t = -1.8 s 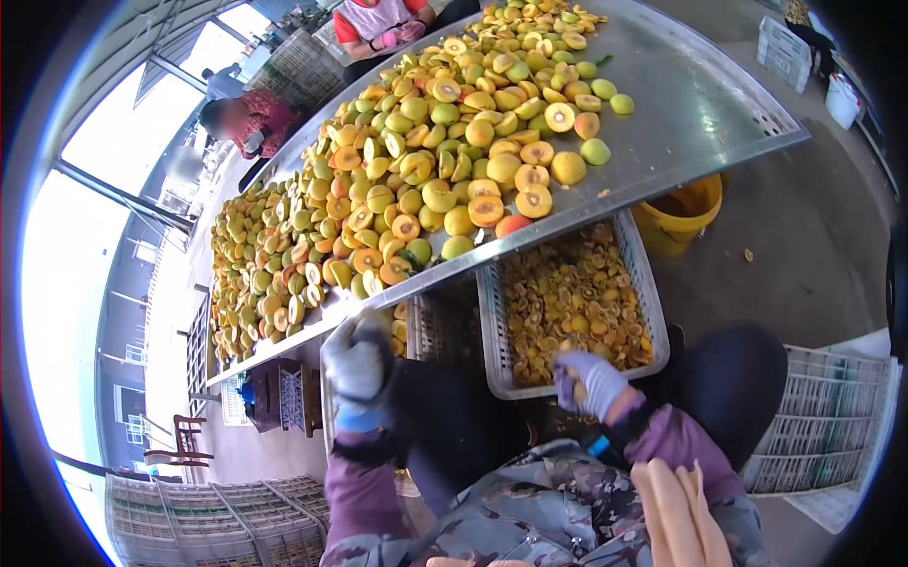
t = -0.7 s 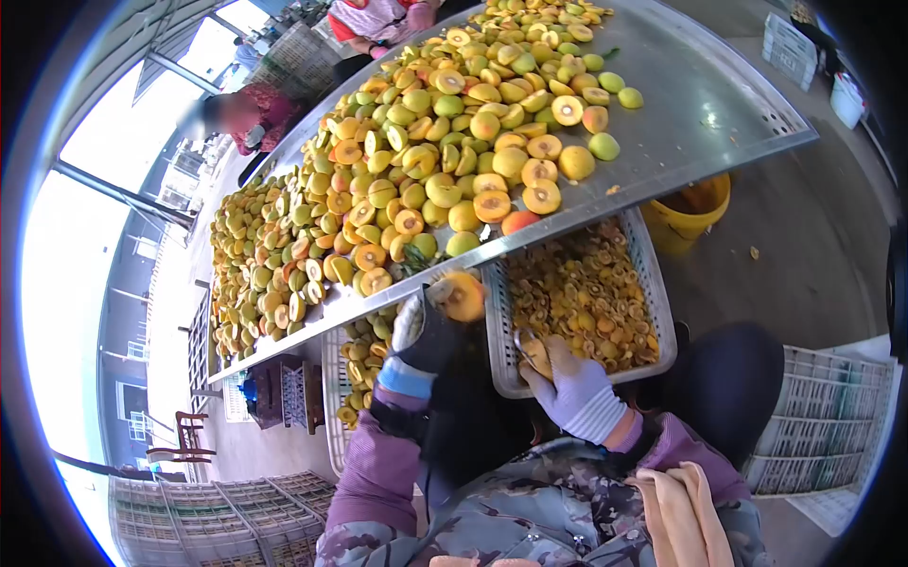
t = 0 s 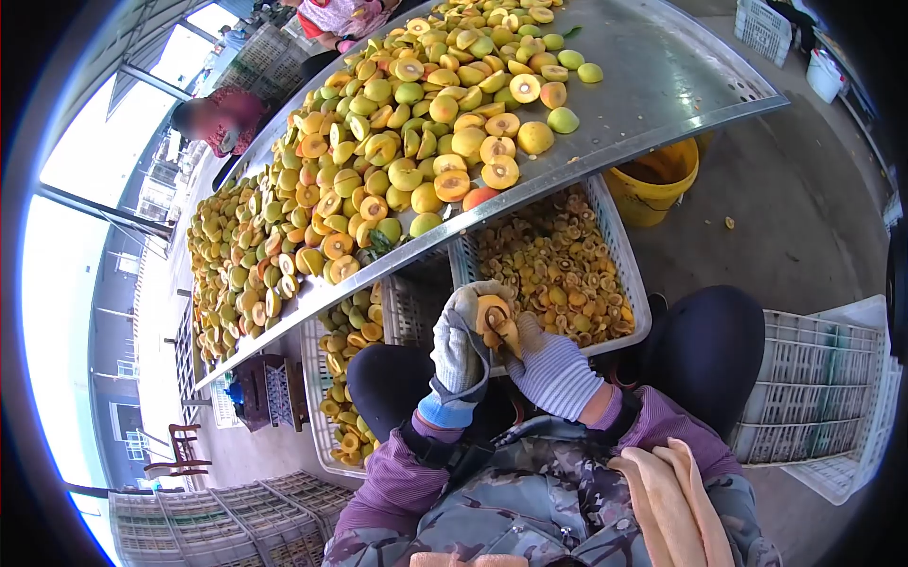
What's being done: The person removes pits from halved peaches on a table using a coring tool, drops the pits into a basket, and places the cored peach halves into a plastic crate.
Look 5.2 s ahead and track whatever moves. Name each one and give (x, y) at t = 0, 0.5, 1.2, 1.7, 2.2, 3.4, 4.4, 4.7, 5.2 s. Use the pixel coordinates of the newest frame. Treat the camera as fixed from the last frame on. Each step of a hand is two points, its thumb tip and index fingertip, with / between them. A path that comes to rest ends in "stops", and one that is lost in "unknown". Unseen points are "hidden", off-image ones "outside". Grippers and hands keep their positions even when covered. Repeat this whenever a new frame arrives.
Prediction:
wooden-handled coring tool: (508, 335) (499, 352) (503, 329) (499, 346) (497, 364) (543, 306) (499, 343) (503, 358) (500, 375)
yellow-orange peach half: (367, 234) (367, 234) (367, 234) (367, 234) (367, 234) (371, 229) (479, 326) (487, 329) (488, 340)
left hand: (460, 297)/(499, 291) (449, 298)/(493, 304) (437, 278)/(487, 285) (440, 287)/(490, 299) (465, 285)/(503, 318) (365, 230)/(363, 215) (438, 304)/(492, 303) (456, 298)/(501, 317) (457, 296)/(512, 323)
right hand: (508, 355)/(520, 331) (489, 372)/(496, 343) (510, 349)/(522, 327) (494, 369)/(502, 340) (486, 385)/(496, 390) (529, 313)/(535, 329) (499, 363)/(513, 333) (496, 378)/(506, 351) (491, 398)/(507, 411)

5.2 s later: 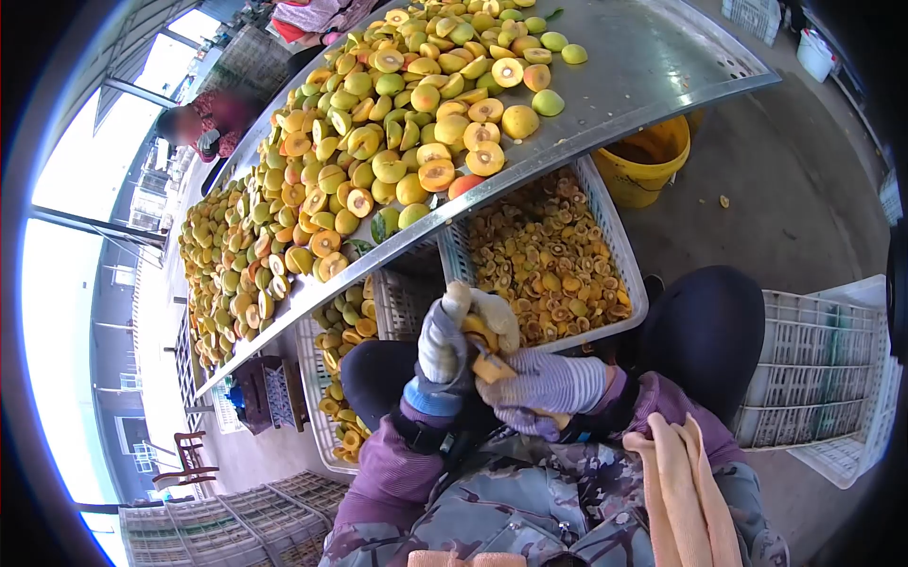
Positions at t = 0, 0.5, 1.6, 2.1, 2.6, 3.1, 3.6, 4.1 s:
wooden-handled coring tool: (491, 369) (530, 314) (573, 271) (523, 300) (487, 337) (491, 348) (486, 355) (536, 308)
green peach half: (389, 220) (389, 220) (383, 215) (358, 228) (463, 325) (474, 317) (484, 321) hidden
left hand: (441, 289)/(500, 314) (295, 340)/(288, 332) (373, 232)/(378, 212) (341, 225)/(366, 213) (423, 306)/(475, 294) (445, 302)/(488, 301) (438, 282)/(494, 302) (312, 312)/(298, 296)
right hand: (482, 393)/(500, 405) (517, 311)/(520, 326) (552, 280)/(556, 294) (510, 316)/(525, 300) (487, 354)/(503, 325) (479, 370)/(479, 346) (472, 383)/(488, 393) (518, 314)/(522, 323)

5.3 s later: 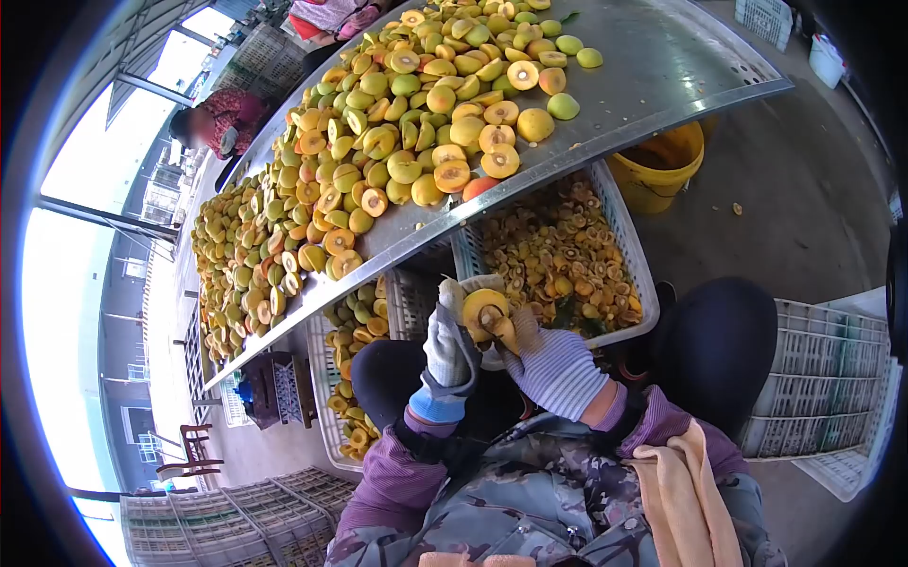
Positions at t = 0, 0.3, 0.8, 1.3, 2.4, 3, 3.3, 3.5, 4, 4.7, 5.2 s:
wooden-handled coring tool: (502, 330) (503, 340) (515, 348) (517, 350) (550, 296) (543, 300) (513, 306) (510, 317) (499, 331) (508, 330) (506, 352)
green peach half: (484, 312) (493, 314) (504, 298) (520, 313) hidden hidden hidden hidden hidden hidden hidden
yellow peach half: (427, 190) (427, 190) (427, 190) (427, 190) (427, 190) (422, 189) (451, 265) (483, 299) (483, 308) (489, 308) (511, 324)
left hand: (438, 286)/(492, 285) (458, 289)/(502, 295) (500, 289)/(517, 291) (501, 283)/(526, 303) (325, 323)/(316, 306) (416, 205)/(417, 174) (422, 259)/(444, 233) (451, 300)/(478, 262) (435, 294)/(479, 277) (448, 295)/(483, 278) (512, 303)/(523, 309)
right hand: (502, 348)/(519, 321) (501, 362)/(512, 329) (505, 365)/(501, 352) (496, 367)/(495, 359) (550, 308)/(565, 286) (540, 315)/(555, 288) (504, 321)/(526, 301) (501, 336)/(520, 309) (495, 353)/(502, 320) (502, 351)/(515, 319) (483, 370)/(487, 371)

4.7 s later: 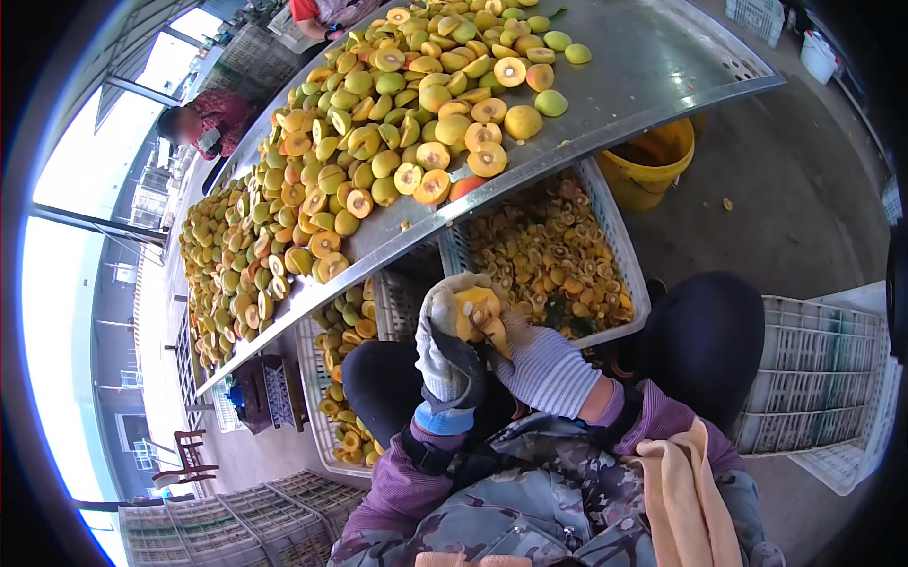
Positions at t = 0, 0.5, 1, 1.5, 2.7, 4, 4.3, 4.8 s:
wooden-handled coring tool: (497, 333) (496, 357) (533, 328) (543, 294) (491, 338) (561, 288) (560, 283) (549, 287)
yellow peach half: (477, 312) (500, 328) hidden hidden hidden hidden hidden hidden
orange peach half: (433, 187) (433, 187) (433, 187) (435, 181) (474, 321) hidden hidden hidden
red-skinned peach half: (467, 189) (467, 189) (467, 189) (467, 189) (467, 189) (473, 181) (465, 180) (441, 160)
left hand: (434, 300)/(470, 282) (500, 308)/(512, 313) (337, 317)/(348, 306) (425, 189)/(421, 158) (421, 297)/(478, 290) (452, 187)/(455, 165) (461, 184)/(454, 170) (430, 167)/(442, 151)
right hand: (491, 355)/(504, 322) (472, 376)/(476, 376) (519, 331)/(525, 344) (526, 304)/(530, 316) (492, 357)/(505, 323) (546, 292)/(548, 311) (544, 286)/(547, 310) (532, 299)/(541, 295)

